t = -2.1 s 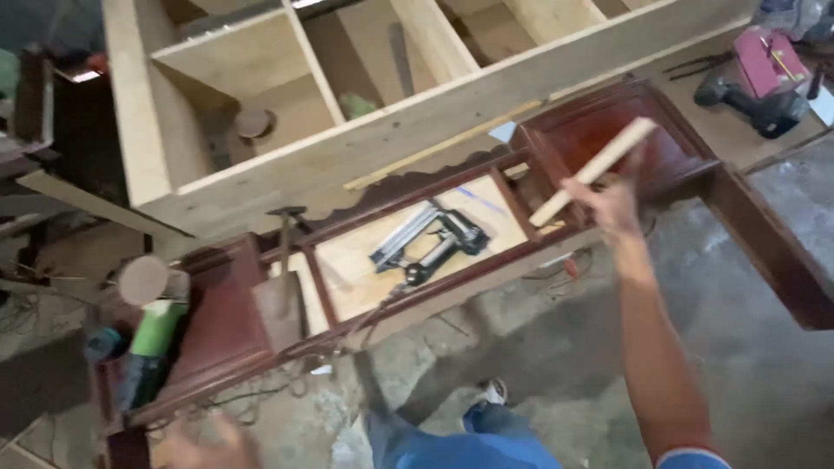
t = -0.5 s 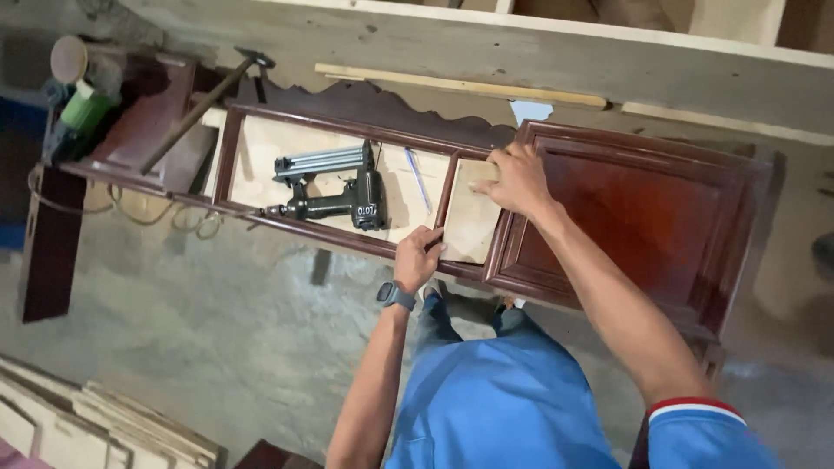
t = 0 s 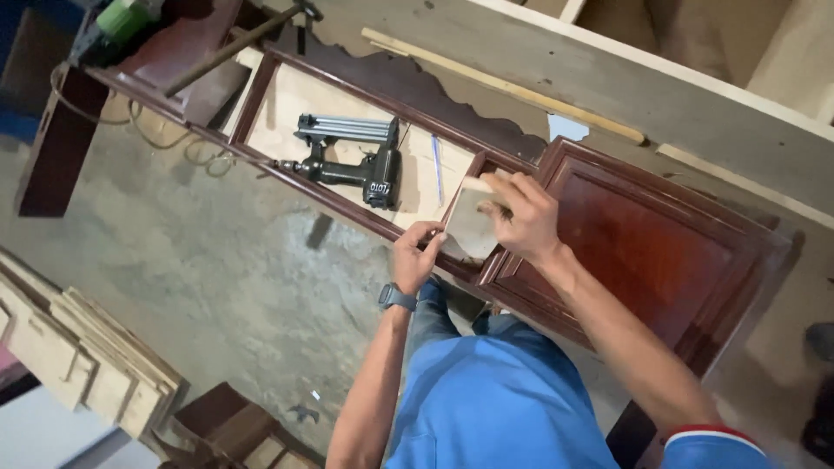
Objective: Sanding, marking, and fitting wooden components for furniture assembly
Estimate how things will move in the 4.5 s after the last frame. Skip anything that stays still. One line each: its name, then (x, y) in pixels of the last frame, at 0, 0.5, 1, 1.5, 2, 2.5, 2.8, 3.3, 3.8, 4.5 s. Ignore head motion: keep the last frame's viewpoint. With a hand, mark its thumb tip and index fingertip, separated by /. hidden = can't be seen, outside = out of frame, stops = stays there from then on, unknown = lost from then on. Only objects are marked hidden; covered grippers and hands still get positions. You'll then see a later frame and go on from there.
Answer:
small plywood panel: (470, 221) (480, 211) (481, 217) (485, 218) (481, 220) (486, 213) (484, 213) stops
left hand: (446, 233)/(444, 223) (452, 224)/(450, 221) (457, 232)/(461, 220) (454, 244)/(467, 237) (441, 279)/(445, 246) (438, 273)/(450, 243) (442, 273)/(448, 246) (447, 275)/(429, 242) (448, 279)/(447, 261) (447, 280)/(443, 255)
right hand: (475, 204)/(482, 178) (491, 178)/(497, 158) (490, 192)/(503, 170) (495, 234)/(490, 211) (506, 231)/(495, 215) (505, 228)/(497, 199) (500, 234)/(496, 198) (503, 229)/(497, 199) (502, 230)/(495, 202) (497, 230)/(493, 205)

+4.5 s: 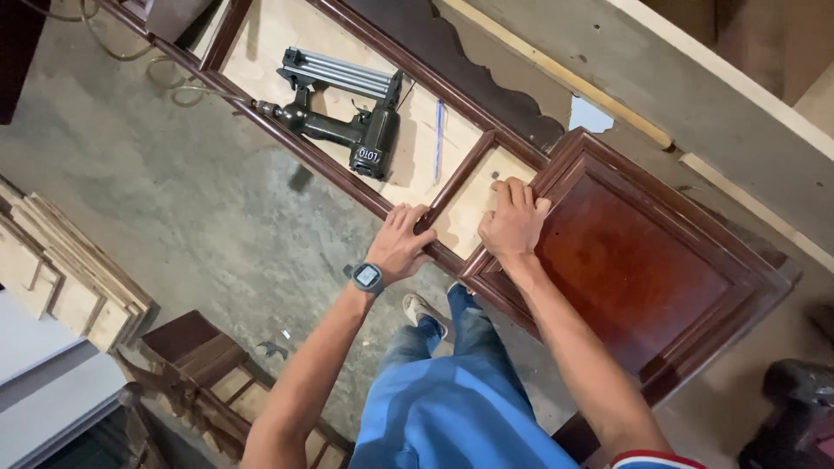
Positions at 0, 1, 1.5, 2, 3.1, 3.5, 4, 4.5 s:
left hand: (430, 260)/(431, 234) (419, 232)/(433, 188) (405, 227)/(414, 201) (397, 239)/(384, 244) (419, 292)/(419, 288) (431, 298)/(431, 294) (435, 291)/(434, 285) (455, 268)/(435, 258)
right hand: (494, 216)/(495, 189) (458, 250)/(467, 236) (463, 254)/(474, 249) (499, 191)/(505, 185) (443, 233)/(453, 234) (442, 234)/(452, 236) (445, 226)/(454, 227) (445, 231)/(453, 228)

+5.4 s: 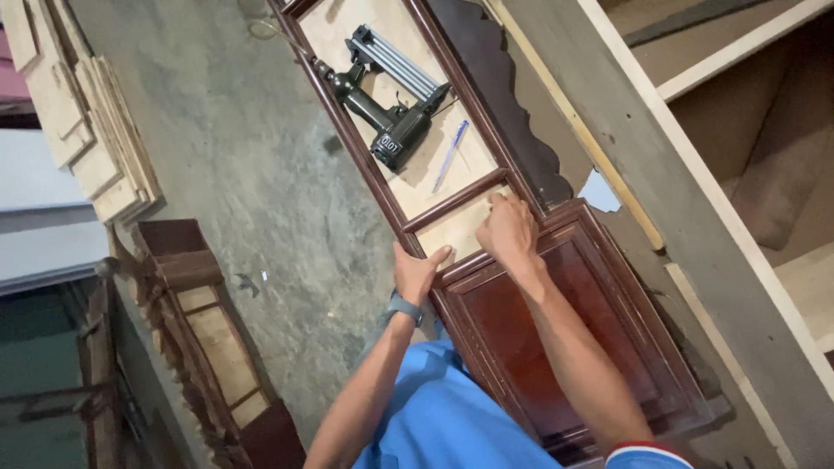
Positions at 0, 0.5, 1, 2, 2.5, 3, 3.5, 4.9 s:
blue ballpoint pen: (451, 155) (451, 155) (451, 155) (451, 155) (453, 150) (474, 233) (443, 236) (412, 224)
left hand: (454, 246)/(401, 238) (446, 244)/(411, 244) (441, 246)/(408, 241) (410, 225)/(413, 225) (412, 228)/(410, 225) (416, 218)/(406, 218) (409, 213)/(400, 218) (424, 267)/(419, 264)
right hand: (489, 223)/(488, 204) (482, 240)/(506, 201) (452, 255)/(477, 213) (414, 296)/(430, 278) (430, 169)/(453, 170) (478, 219)/(454, 223) (429, 236)/(432, 242) (425, 239)/(429, 233)

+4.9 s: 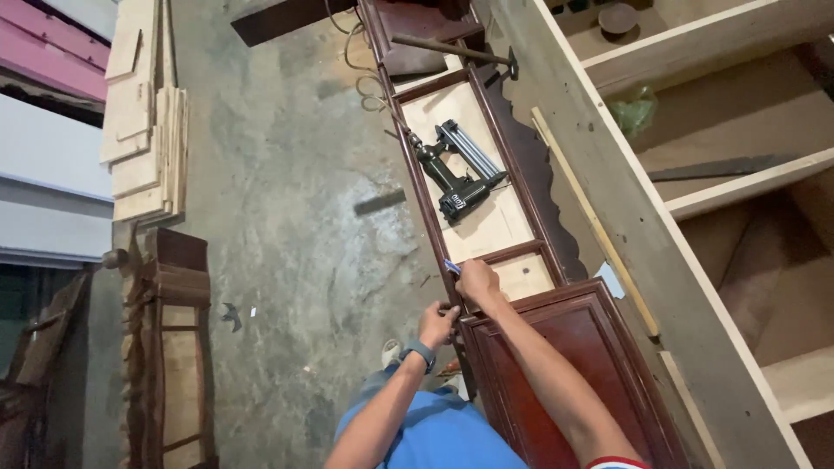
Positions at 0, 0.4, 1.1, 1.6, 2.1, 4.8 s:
blue ballpoint pen: (455, 270) (457, 267) (511, 241) (457, 267) (470, 258) (242, 29)
left hand: (458, 308)/(451, 307) (456, 306)/(443, 304) (464, 310)/(464, 297) (489, 311)/(470, 297) (485, 311)/(475, 301) unknown
right hand: (464, 285)/(466, 282) (465, 281)/(467, 279) (507, 255)/(509, 260) (467, 277)/(472, 276) (489, 280)/(487, 281) (235, 33)/(240, 34)

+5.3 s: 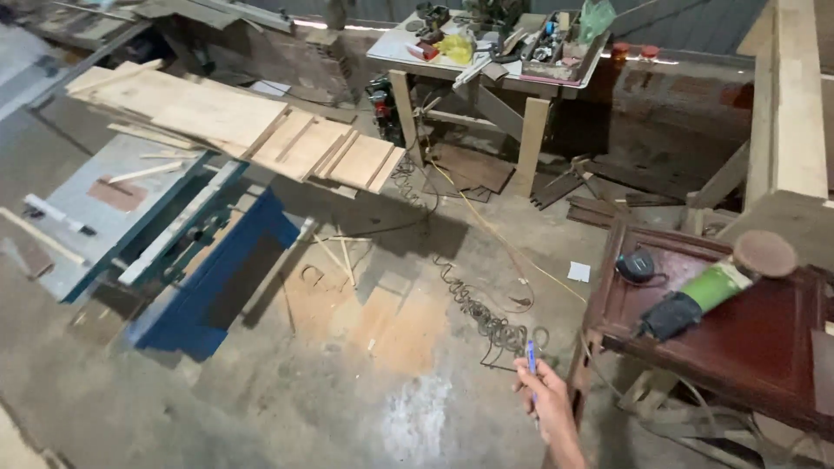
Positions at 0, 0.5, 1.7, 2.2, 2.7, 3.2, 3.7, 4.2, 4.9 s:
blue ballpoint pen: (532, 370) (529, 292) hidden hidden (550, 96) (502, 93) (441, 179) (417, 335) outside
silver utility knife: hidden hidden (528, 46) (533, 41) (536, 31) (479, 57) (425, 130) (428, 271) outside
right hand: (521, 369)/(515, 364) (519, 289)/(519, 286) (577, 181)/(574, 181) (562, 120)/(551, 128) (551, 79)/(547, 87) (489, 87)/(492, 87) (438, 160)/(437, 161) (446, 297)/(417, 317) outside

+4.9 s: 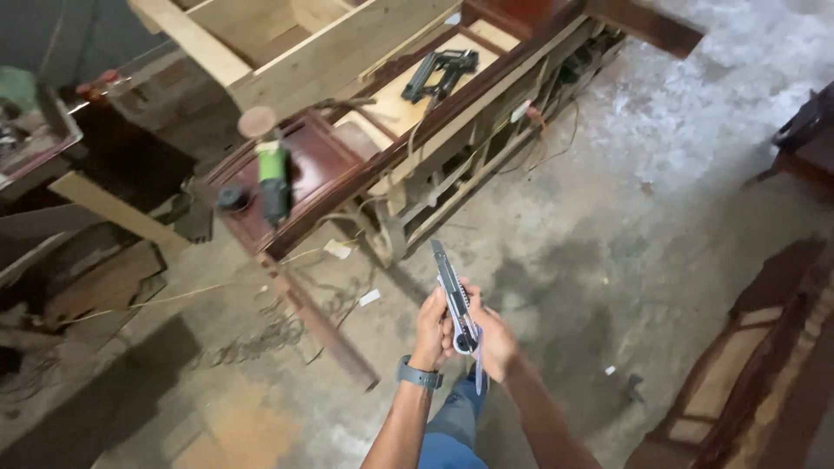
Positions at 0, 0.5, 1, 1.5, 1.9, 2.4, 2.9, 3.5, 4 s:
blue ballpoint pen: (478, 358) (601, 148) (574, 14) outside outside (538, 10) (532, 14) outside (506, 16)
silver utility knife: (453, 297) (584, 103) (566, 3) outside outside (522, 3) (526, 4) outside (513, 6)
left hand: (440, 284)/(469, 282) (527, 158)/(531, 157) (504, 184)/(505, 185) (519, 136)/(517, 139) (514, 68)/(511, 78) (510, 57)/(507, 81) (509, 62)/(505, 80) (510, 49)/(510, 73) (521, 55)/(511, 75)
right hand: (470, 297)/(447, 318) (581, 116)/(568, 120) (566, 21)/(560, 23) (534, 5)/(527, 14) outside/(522, 12) (527, 19)/(519, 35) (527, 23)/(515, 44) outside/(481, 15) (508, 25)/(504, 41)

